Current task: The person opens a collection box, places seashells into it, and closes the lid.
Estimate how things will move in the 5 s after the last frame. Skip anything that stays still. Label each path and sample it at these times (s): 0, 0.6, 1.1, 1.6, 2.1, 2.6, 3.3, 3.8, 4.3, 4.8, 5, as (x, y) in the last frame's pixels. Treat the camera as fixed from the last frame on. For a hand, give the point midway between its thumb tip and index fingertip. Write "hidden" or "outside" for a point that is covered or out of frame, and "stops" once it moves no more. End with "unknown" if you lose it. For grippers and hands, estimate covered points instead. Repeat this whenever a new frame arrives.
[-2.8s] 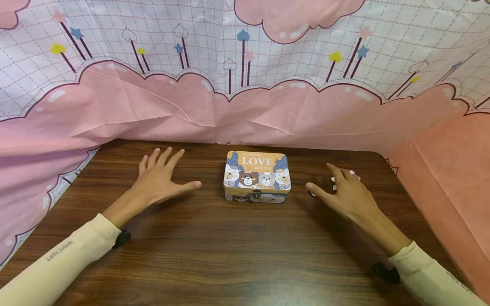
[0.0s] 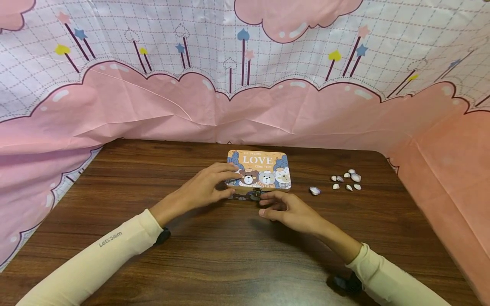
left hand: (242, 183) (242, 182) (242, 181) (242, 177) (241, 177) (236, 170) (232, 162) (223, 153) (224, 147) (229, 145) (230, 144)
right hand: (263, 203) (263, 203) (264, 202) (268, 197) (286, 185) (289, 174) (293, 166) (298, 159) (299, 152) (298, 147) (297, 146)

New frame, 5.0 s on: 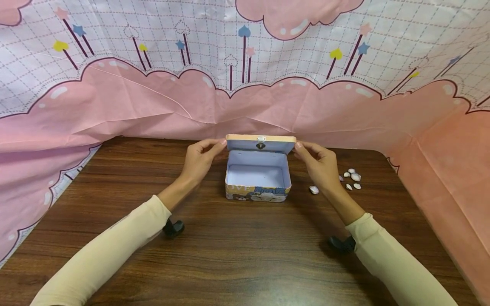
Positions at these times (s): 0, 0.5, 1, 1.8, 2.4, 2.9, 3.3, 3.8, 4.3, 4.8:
left hand: (230, 142) (230, 138) (231, 135) (233, 138) (231, 138) (230, 147) (231, 156) (230, 165) (234, 172) (234, 174)
right hand: (298, 144) (298, 140) (296, 135) (291, 143) (292, 145) (305, 152) (313, 164) (319, 178) (315, 189) (315, 190)

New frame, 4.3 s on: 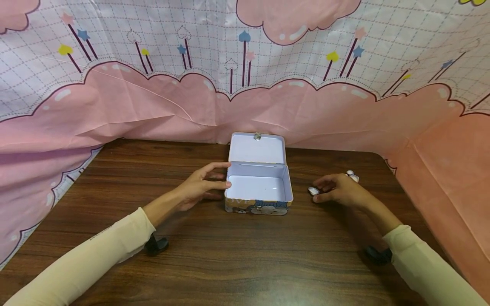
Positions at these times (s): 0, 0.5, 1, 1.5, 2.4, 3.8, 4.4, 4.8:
large purple-white seashell: (313, 190) (313, 191) (313, 186) (311, 177) (290, 160) hidden (270, 194) (270, 194)
right hand: (314, 191) (314, 191) (314, 188) (311, 178) (291, 162) (260, 177) (266, 173) (274, 167)

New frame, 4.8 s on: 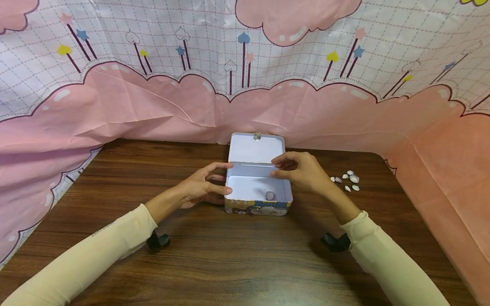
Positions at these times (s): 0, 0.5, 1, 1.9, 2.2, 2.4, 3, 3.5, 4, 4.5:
small white seashell: hidden hidden hidden (335, 188) (335, 187) (335, 188) (331, 181) (317, 174) (295, 168) (277, 166)
right hand: (274, 169) (290, 172) (316, 176) (337, 187) (336, 187) (335, 188) (331, 183) (317, 175) (298, 169) (281, 166)

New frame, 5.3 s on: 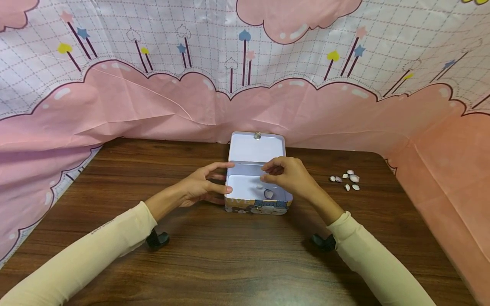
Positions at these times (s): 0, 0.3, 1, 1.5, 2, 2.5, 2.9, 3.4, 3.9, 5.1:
right hand: (264, 174) (265, 174) (275, 171) (287, 171) (303, 175) (323, 174) (337, 175) (354, 173) stops

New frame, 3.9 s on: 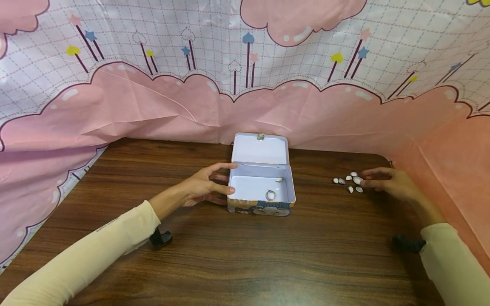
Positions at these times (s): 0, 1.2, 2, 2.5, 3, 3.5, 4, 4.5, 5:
large white seashell: (358, 180) (358, 178) (353, 170) (338, 169) (326, 172) (316, 171) (307, 170) (297, 167) (283, 164)
right hand: (363, 178) (359, 178) (354, 171) (340, 170) (328, 173) (317, 173) (308, 172) (298, 169) (285, 167)

